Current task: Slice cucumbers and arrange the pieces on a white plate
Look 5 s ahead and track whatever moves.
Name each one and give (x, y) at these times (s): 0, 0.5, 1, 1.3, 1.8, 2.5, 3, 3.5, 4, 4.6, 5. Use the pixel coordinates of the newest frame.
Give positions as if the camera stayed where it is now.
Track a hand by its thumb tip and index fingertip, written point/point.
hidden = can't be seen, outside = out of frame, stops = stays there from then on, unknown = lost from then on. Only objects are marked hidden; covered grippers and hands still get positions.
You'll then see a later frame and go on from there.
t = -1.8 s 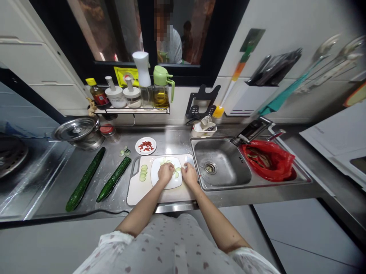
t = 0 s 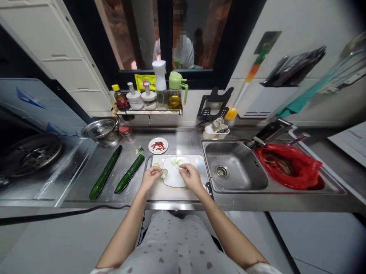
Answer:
thin cucumber slice: (164, 174) (171, 169) (173, 170) (174, 168) (175, 168) (176, 175) (174, 182) stops
left hand: (163, 171)/(161, 171) (168, 168)/(167, 168) (173, 168)/(169, 161) (174, 169)/(170, 159) (175, 171)/(174, 161) (173, 176)/(176, 171) (173, 178)/(173, 174) (173, 177)/(174, 174) (173, 177)/(174, 174) (173, 177)/(174, 173) (165, 175)/(165, 171)
right hand: (181, 170)/(179, 168) (175, 169)/(174, 171) (176, 170)/(175, 172) (177, 171)/(177, 173) (178, 174)/(177, 175) (179, 180)/(177, 181) (178, 183)/(177, 183) (178, 184)/(177, 183) (177, 184)/(177, 183) (177, 183)/(177, 183) (180, 181)/(178, 178)

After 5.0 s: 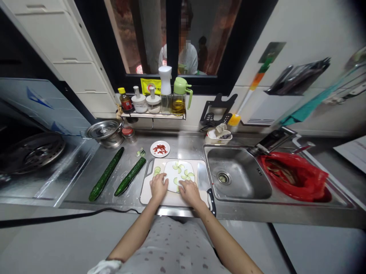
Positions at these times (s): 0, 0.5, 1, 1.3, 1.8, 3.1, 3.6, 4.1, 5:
thin cucumber slice: (156, 174) (156, 174) (159, 176) (168, 176) (173, 173) (174, 172) (176, 179) (176, 182) (176, 184)
left hand: (166, 179)/(166, 175) (156, 177)/(152, 176) (159, 175)/(157, 175) (167, 175)/(164, 173) (168, 170)/(169, 172) (173, 174)/(168, 169) (173, 182)/(173, 179) (172, 184)/(174, 183) (173, 184)/(173, 183)
right hand: (180, 186)/(179, 183) (186, 188)/(184, 186) (187, 186)/(184, 185) (179, 175)/(177, 173) (175, 169)/(174, 171) (178, 172)/(177, 173) (180, 178)/(179, 178) stops

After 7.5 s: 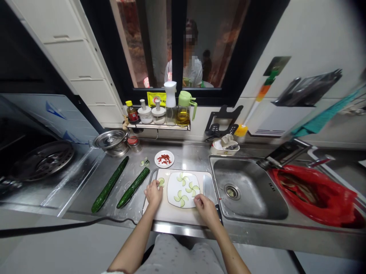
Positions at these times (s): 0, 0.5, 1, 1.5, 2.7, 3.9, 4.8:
thin cucumber slice: (161, 184) (164, 188) (179, 197) (178, 193) (174, 182) stops
left hand: (160, 187)/(159, 184) (161, 189)/(163, 186) (175, 196)/(178, 195) (175, 191)/(174, 189) (174, 181)/(171, 173) (171, 185)/(171, 178) (169, 183)/(172, 180)
right hand: (196, 199)/(195, 202) (196, 199)/(195, 201) (183, 196)/(181, 194) (181, 191)/(181, 193) (176, 186)/(177, 189) (175, 189)/(174, 190) (175, 186)/(175, 187)

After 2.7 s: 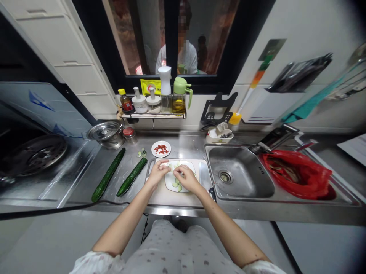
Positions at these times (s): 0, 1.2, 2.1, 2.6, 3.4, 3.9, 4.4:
left hand: (172, 168)/(169, 161) (169, 172)/(168, 166) stops

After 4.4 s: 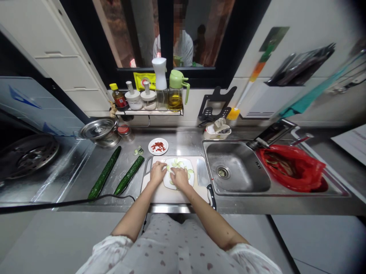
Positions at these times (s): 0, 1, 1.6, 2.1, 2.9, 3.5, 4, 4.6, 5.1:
thin cucumber slice: hidden (157, 167) (157, 167) (168, 172) (168, 169) (169, 169) (168, 166) (168, 168) (168, 169)
left hand: (165, 168)/(166, 165) (156, 168)/(153, 166) (156, 167)/(155, 165) (166, 170)/(165, 166) (161, 164)/(167, 167) (168, 169)/(164, 160) (166, 169)/(164, 166) (166, 171)/(165, 168) (166, 172)/(166, 169)
right hand: (172, 172)/(171, 170) (200, 177)/(198, 176) (196, 180)/(194, 179) (175, 169)/(173, 166) (171, 166)/(173, 167) stops

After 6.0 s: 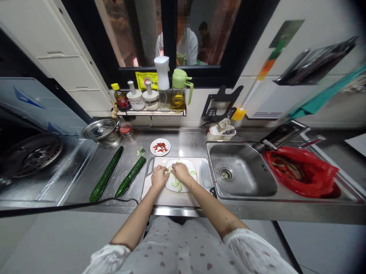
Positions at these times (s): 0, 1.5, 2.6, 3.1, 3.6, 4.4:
left hand: (168, 173)/(168, 171) (171, 179)/(171, 175) (157, 153)/(156, 151) (160, 144)/(162, 144) (159, 143)/(160, 145) (154, 152)/(155, 153)
right hand: (172, 169)/(173, 169) (177, 169)/(177, 169) (199, 183)/(197, 182) (202, 185)/(201, 184) (201, 184)/(199, 183) (196, 180)/(194, 181)

